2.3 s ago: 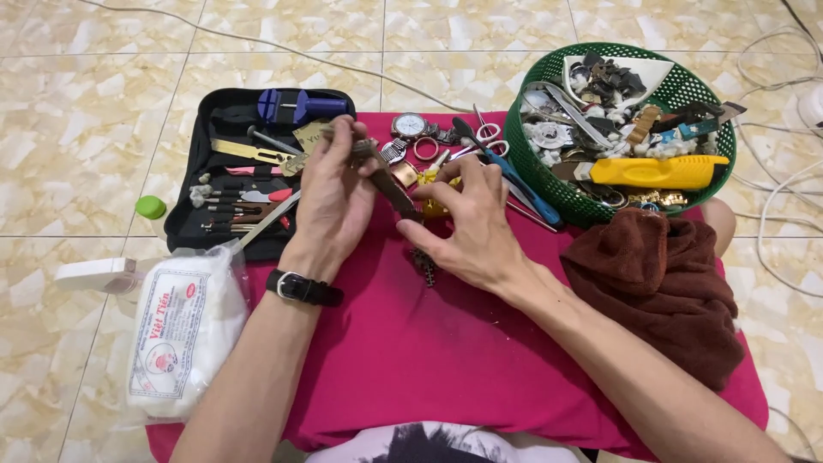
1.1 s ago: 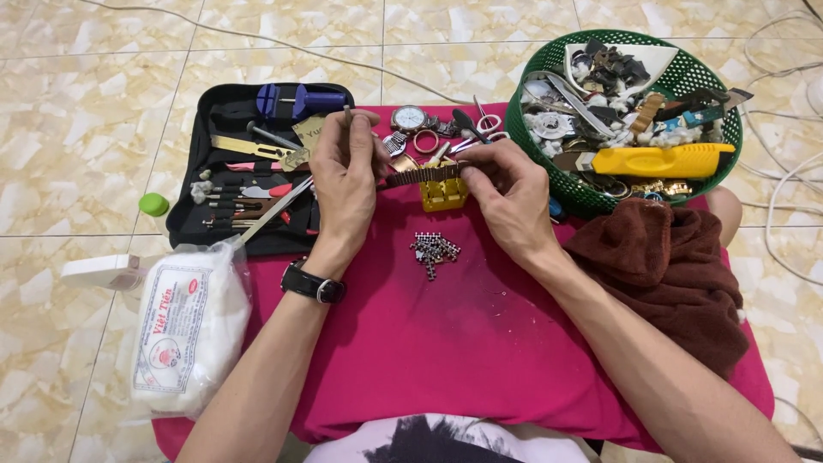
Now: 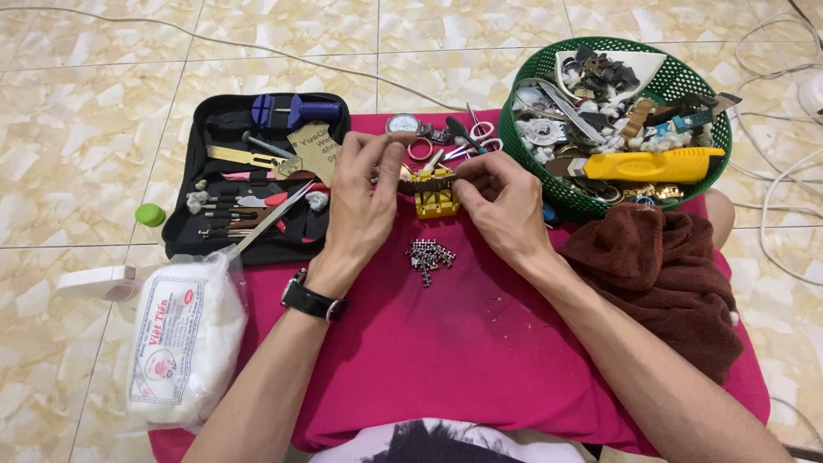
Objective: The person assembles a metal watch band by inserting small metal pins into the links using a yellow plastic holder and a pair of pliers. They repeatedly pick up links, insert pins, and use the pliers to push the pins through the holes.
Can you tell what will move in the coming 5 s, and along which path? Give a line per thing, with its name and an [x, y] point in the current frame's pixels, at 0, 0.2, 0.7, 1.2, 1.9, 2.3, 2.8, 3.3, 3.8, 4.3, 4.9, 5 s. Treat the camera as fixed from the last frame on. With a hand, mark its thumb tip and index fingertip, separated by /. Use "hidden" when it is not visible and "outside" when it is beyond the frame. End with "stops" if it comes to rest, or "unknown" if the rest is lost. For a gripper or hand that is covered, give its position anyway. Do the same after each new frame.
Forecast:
dark metal link watch band: [419, 184] [425, 183] [435, 185] [436, 185] [434, 187] [440, 189] [439, 188] [444, 191] [445, 194] hidden hidden hidden
thin metal pin punch: [396, 139] [415, 151] [424, 172] [424, 174] [416, 155] [441, 157] [439, 157] [447, 162] [453, 162] [459, 166] stops
small white-tipped hammer: hidden hidden hidden hidden hidden hidden hidden hidden [482, 193] [496, 175] [516, 178] [516, 178]
left hand: [397, 143]/[414, 138] [419, 159]/[428, 145] [431, 180]/[433, 174] [433, 179]/[429, 174] [437, 157]/[440, 152] [459, 164]/[458, 162] [449, 161]/[448, 168] [452, 168]/[449, 169] [456, 173]/[453, 171] stops
right hand: [462, 185]/[453, 172] [462, 182]/[455, 169] [447, 212]/[446, 155] [448, 207]/[445, 165] [463, 184]/[454, 175] [464, 186]/[455, 175] [467, 188]/[455, 176] [464, 189]/[452, 174] [481, 187]/[479, 183] [507, 183]/[497, 181] [533, 181]/[523, 187] [531, 181]/[523, 187]

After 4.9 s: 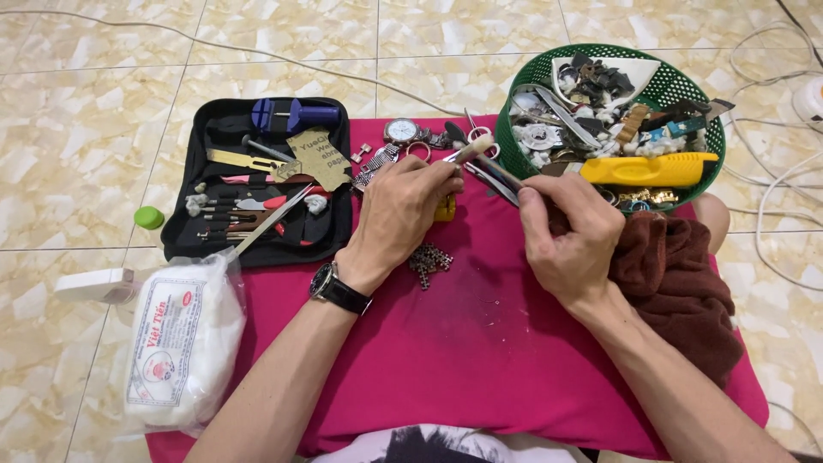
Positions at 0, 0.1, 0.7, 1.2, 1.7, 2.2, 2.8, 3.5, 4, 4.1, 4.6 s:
thin metal pin punch: [457, 171] [457, 171] [457, 172] [456, 175] [437, 164] [414, 148] [418, 151] [420, 155] [423, 150] [425, 152] [431, 162]
small white-tipped hammer: [513, 181] [513, 181] [518, 185] [528, 186] [485, 196] [491, 206] hidden hidden hidden hidden hidden
left hand: [457, 179]/[454, 177] [458, 180]/[454, 176] [455, 180]/[453, 178] [457, 181]/[454, 181] [449, 180]/[448, 171] [434, 162]/[434, 150] [440, 163]/[440, 150] [442, 166]/[442, 157] [440, 159]/[441, 157] [439, 158]/[443, 159] [441, 174]/[443, 169]
right hand: [530, 184]/[520, 189] [527, 184]/[520, 189] [531, 187]/[523, 193] [539, 189]/[532, 197] [494, 202]/[487, 191] [443, 190]/[443, 188] [441, 181]/[445, 177] [441, 212]/[443, 211] [438, 188]/[440, 177] [441, 184]/[443, 173] [455, 189]/[454, 179]

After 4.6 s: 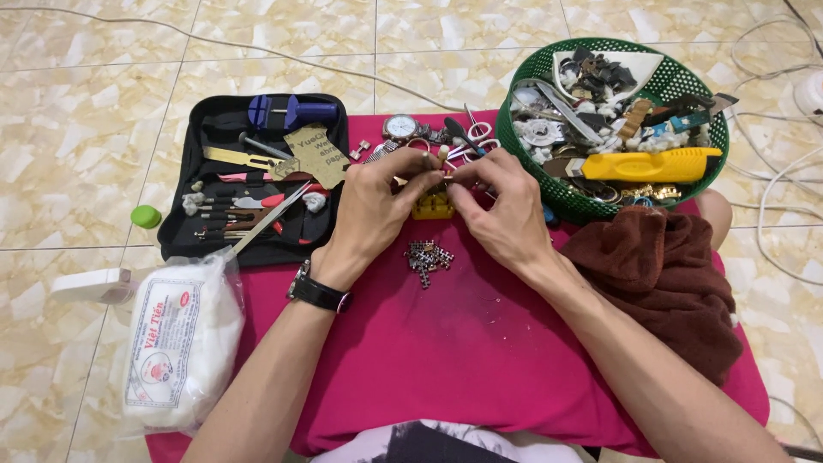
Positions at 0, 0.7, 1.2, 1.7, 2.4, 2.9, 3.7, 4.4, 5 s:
thin metal pin punch: [430, 159] [429, 161] [431, 157] [436, 155] [447, 159] [448, 162] [449, 161] [447, 163] [421, 146]
left hand: [440, 171]/[442, 166] [437, 161]/[445, 158] [445, 164]/[446, 152] [450, 160]/[453, 150] [454, 168]/[455, 164] [453, 172]/[456, 166] [451, 172]/[456, 165] [452, 173]/[455, 166] [436, 158]/[438, 148]
right hand: [454, 186]/[453, 176] [462, 178]/[455, 170] [460, 181]/[453, 172] [461, 181]/[456, 171] [475, 188]/[466, 171] [495, 174]/[487, 169] [514, 173]/[504, 171] [507, 178]/[499, 177] [476, 192]/[470, 182]

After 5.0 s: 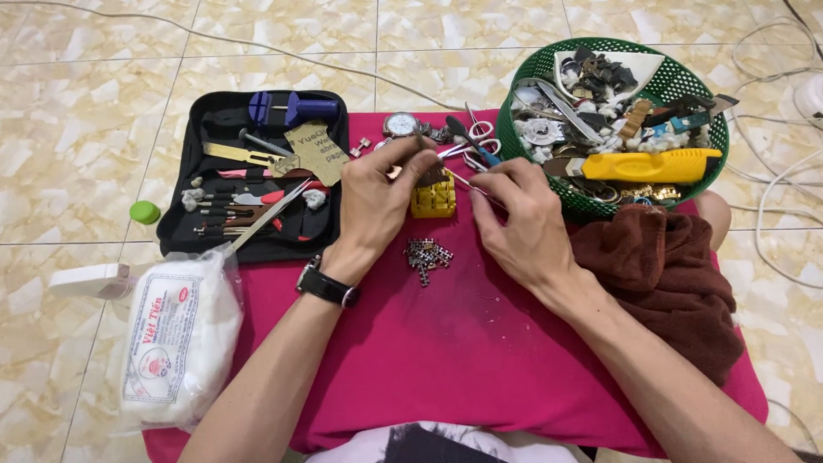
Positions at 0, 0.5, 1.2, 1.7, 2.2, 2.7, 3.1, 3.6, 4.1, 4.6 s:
dark metal link watch band: [431, 176] [424, 170] [417, 169] [412, 174] [401, 188] [415, 179] [426, 183] [429, 184] [433, 185] [436, 187]
thin metal pin punch: [423, 143] [408, 129] [403, 127] [419, 137] [380, 122] [403, 131] [421, 147] [424, 147] [432, 151] [438, 155]
short watch band piece with clasp: hidden hidden hidden [460, 188] [446, 221] [433, 254] stops
left hand: [438, 155]/[440, 146] [425, 143]/[429, 134] [419, 139]/[423, 131] [429, 144]/[435, 146] [392, 128]/[397, 132] [413, 138]/[410, 139] [430, 153]/[423, 153] [433, 155]/[427, 156] [442, 161]/[433, 154] [446, 167]/[445, 158]
right hand: [477, 190]/[472, 179] [437, 184]/[439, 178] [429, 189]/[440, 177] [454, 191]/[454, 188] [399, 227]/[426, 221] [431, 185]/[435, 177] [441, 181]/[440, 169] [454, 181]/[443, 172] [461, 182]/[452, 172] [459, 187]/[451, 173]

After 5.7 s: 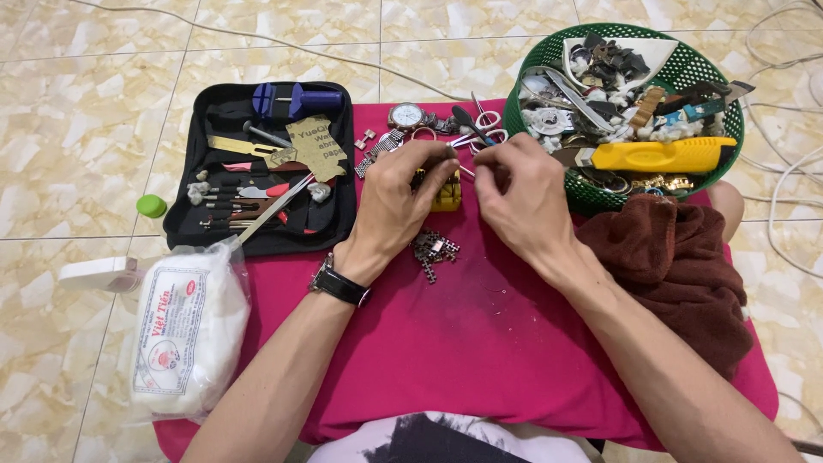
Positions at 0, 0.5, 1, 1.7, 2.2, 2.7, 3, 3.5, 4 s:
dark metal link watch band: [445, 184] [450, 184] hidden hidden hidden [447, 185] [426, 166] stops
thin metal pin punch: [450, 153] [452, 153] [458, 154] [458, 157] [459, 159] [451, 155] [418, 128] [414, 122] [405, 121]
small white-tipped hammer: [486, 184] [492, 170] [518, 150] [524, 152] [520, 156] [492, 179] [489, 193] stops
left hand: [457, 162]/[457, 153] [459, 165]/[459, 155] [460, 167]/[463, 156] [458, 170]/[461, 160] [457, 171]/[463, 160] [455, 171]/[455, 157] [432, 145]/[436, 137] [428, 138]/[433, 129] [418, 133]/[423, 123]
right hand: [485, 166]/[477, 161] [486, 168]/[478, 160] [525, 158]/[515, 147] [539, 153]/[527, 153] [532, 154]/[523, 158] [506, 186]/[489, 177] [473, 183]/[468, 171] [447, 182]/[448, 184] [436, 179]/[440, 180]

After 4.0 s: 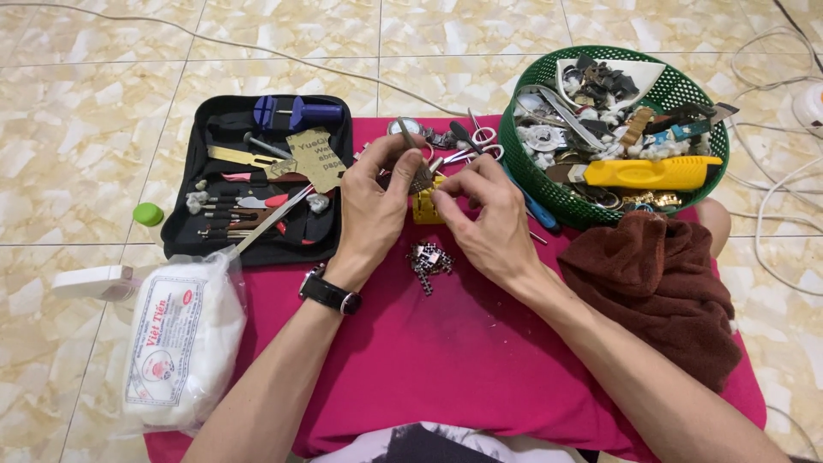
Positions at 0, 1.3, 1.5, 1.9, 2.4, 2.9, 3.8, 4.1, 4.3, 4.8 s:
dark metal link watch band: [422, 180] [429, 187] [431, 187] [433, 192] [436, 192] stops
thin metal pin punch: [408, 136] [421, 148] [424, 148] [431, 154] [433, 155] [431, 152] [438, 158] stops
left hand: [421, 148]/[425, 139] [433, 160]/[424, 161] [436, 163]/[424, 164] [445, 169]/[433, 167] [444, 166]/[436, 166] [441, 165]/[441, 156] [444, 169]/[448, 162] stops
right hand: [437, 192]/[440, 193] [446, 189]/[446, 185] [449, 189]/[447, 181] [454, 190]/[447, 182] [459, 186]/[451, 173] [463, 185]/[454, 175] stops

